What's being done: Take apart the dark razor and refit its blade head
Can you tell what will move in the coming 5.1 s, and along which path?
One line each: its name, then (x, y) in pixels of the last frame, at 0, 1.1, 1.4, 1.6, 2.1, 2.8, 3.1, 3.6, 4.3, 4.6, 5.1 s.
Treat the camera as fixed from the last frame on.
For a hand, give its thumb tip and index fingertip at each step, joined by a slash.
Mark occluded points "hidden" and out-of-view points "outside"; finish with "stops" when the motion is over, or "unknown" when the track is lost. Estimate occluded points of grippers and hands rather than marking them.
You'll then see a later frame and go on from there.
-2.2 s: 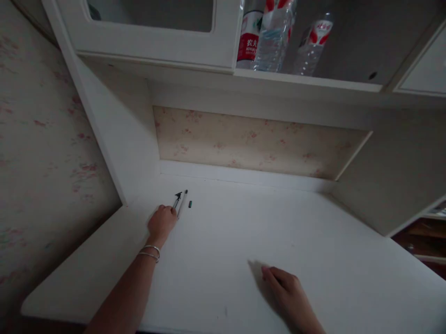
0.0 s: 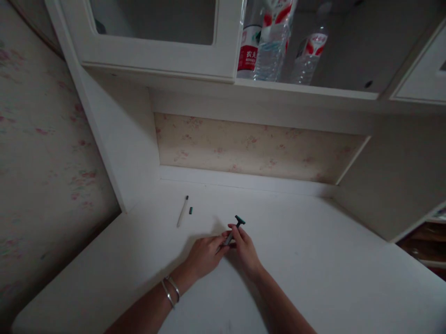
dark razor handle: (232, 235) (238, 239) (237, 241) (234, 243) (229, 251) (229, 250) (230, 250) (230, 250) (231, 250) (232, 248) (236, 230)
green razor blade head: (240, 220) (236, 218) (233, 218) (228, 221) (220, 230) (221, 228) (222, 228) (222, 229) (222, 230) (220, 227) (216, 221)
left hand: (227, 247)/(230, 241) (220, 239)/(219, 246) (221, 237)/(222, 242) (221, 229)/(223, 231) (218, 229)/(225, 225) (218, 232)/(224, 225) (218, 233)/(226, 226) (220, 235)/(225, 228) (221, 236)/(226, 228) (219, 232)/(223, 225) (213, 224)/(216, 221)
right hand: (234, 227)/(228, 227) (239, 226)/(232, 227) (237, 226)/(230, 229) (231, 228)/(227, 231) (229, 232)/(222, 242) (229, 234)/(222, 241) (229, 234)/(224, 244) (229, 235)/(227, 248) (229, 235)/(228, 250) (229, 233)/(228, 247) (233, 230)/(232, 224)

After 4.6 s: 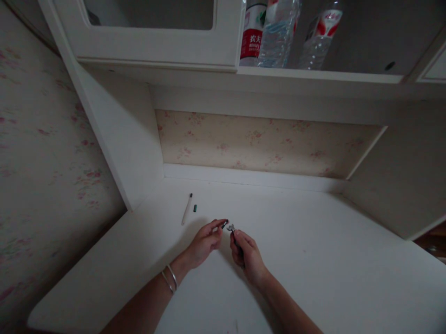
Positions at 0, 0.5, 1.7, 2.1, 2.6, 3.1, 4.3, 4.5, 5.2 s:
dark razor handle: (238, 246) (241, 227) (231, 220) (236, 219) stops
left hand: (224, 230)/(228, 223) (218, 222)/(221, 219) (223, 225)/(224, 221) stops
right hand: (234, 231)/(233, 245) (238, 228)/(237, 221) (234, 224)/(232, 223) (237, 223)/(237, 220) stops

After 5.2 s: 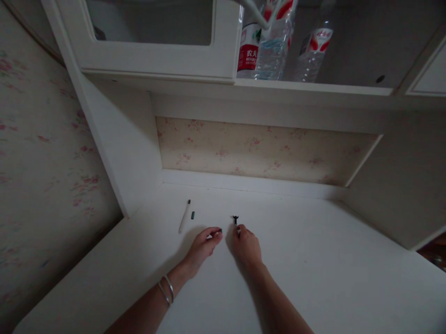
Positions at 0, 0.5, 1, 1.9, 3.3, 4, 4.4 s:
left hand: (222, 233)/(222, 231) (223, 237)/(219, 229) (223, 236)/(219, 229) (225, 239)/(221, 230) (225, 243)/(221, 232) (223, 240)/(218, 230) (221, 238)/(216, 227)

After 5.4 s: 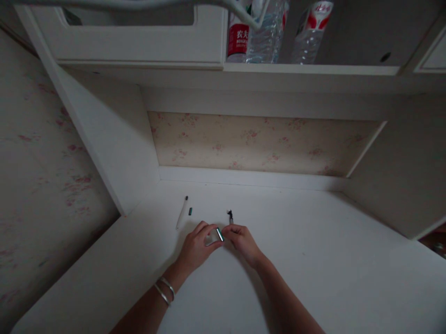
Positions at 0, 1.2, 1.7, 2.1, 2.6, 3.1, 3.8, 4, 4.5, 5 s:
green razor blade head: (220, 234) (217, 226) (207, 215) (204, 213) (205, 215) (210, 216) (212, 219) (213, 218) stops
white toothbrush: (182, 212) (182, 212) (197, 218) (211, 223) (232, 232) (214, 240) (214, 240) (216, 237) (220, 233) (213, 240)
left hand: (221, 243)/(219, 228) (210, 226)/(213, 222) (202, 217)/(204, 215) (199, 217)/(202, 213) (201, 218)/(204, 215) (203, 221)/(204, 218) stops
right hand: (225, 232)/(221, 237) (214, 227)/(212, 236) unknown

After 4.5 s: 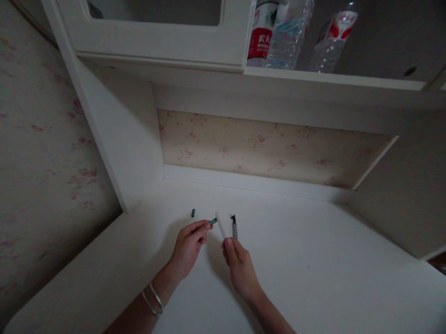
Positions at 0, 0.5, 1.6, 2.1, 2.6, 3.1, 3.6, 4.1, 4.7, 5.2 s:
white toothbrush: (225, 238) (217, 246) (223, 241) (225, 239) (218, 245) (226, 239) (217, 246) (226, 242) (229, 238) (302, 236)
right hand: (226, 241)/(222, 255) (222, 245)/(218, 259) (224, 242)/(219, 255) (225, 241)/(220, 255) (222, 244)/(218, 258) (227, 241)/(221, 254) (221, 245)/(218, 260) (227, 244)/(222, 257) (230, 241)/(224, 252) (300, 237)/(297, 235)

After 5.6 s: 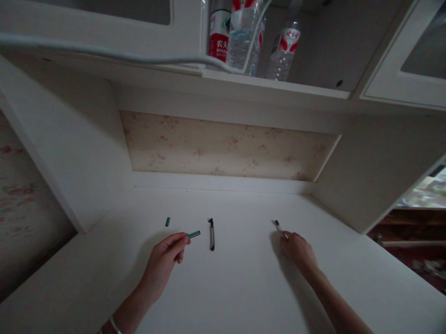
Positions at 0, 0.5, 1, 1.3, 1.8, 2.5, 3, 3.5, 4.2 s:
green razor blade head: (194, 234) (198, 240) (201, 246) (203, 248) (207, 252) (295, 233) (296, 238) stops
green razor blade head: (167, 222) (167, 222) (167, 222) (167, 222) (167, 222) (167, 222) (167, 222) (167, 222) (187, 232)
white toothbrush: (287, 238) (289, 243) (289, 249) stops
left hand: (186, 240)/(188, 237) (189, 242)/(192, 240) (194, 246)/(199, 243) (198, 247)/(201, 243) (201, 250)/(204, 244) (202, 253)/(206, 248) (195, 244)/(198, 244) (170, 226)/(174, 216) (185, 227)/(189, 227)
right hand: (285, 238)/(282, 237) (285, 240)/(284, 235) (239, 246)/(237, 241) (206, 256)/(206, 244) (212, 256)/(211, 256) (296, 236)/(296, 240) (296, 241)/(297, 244) (292, 237)/(291, 239) (212, 228)/(215, 224)

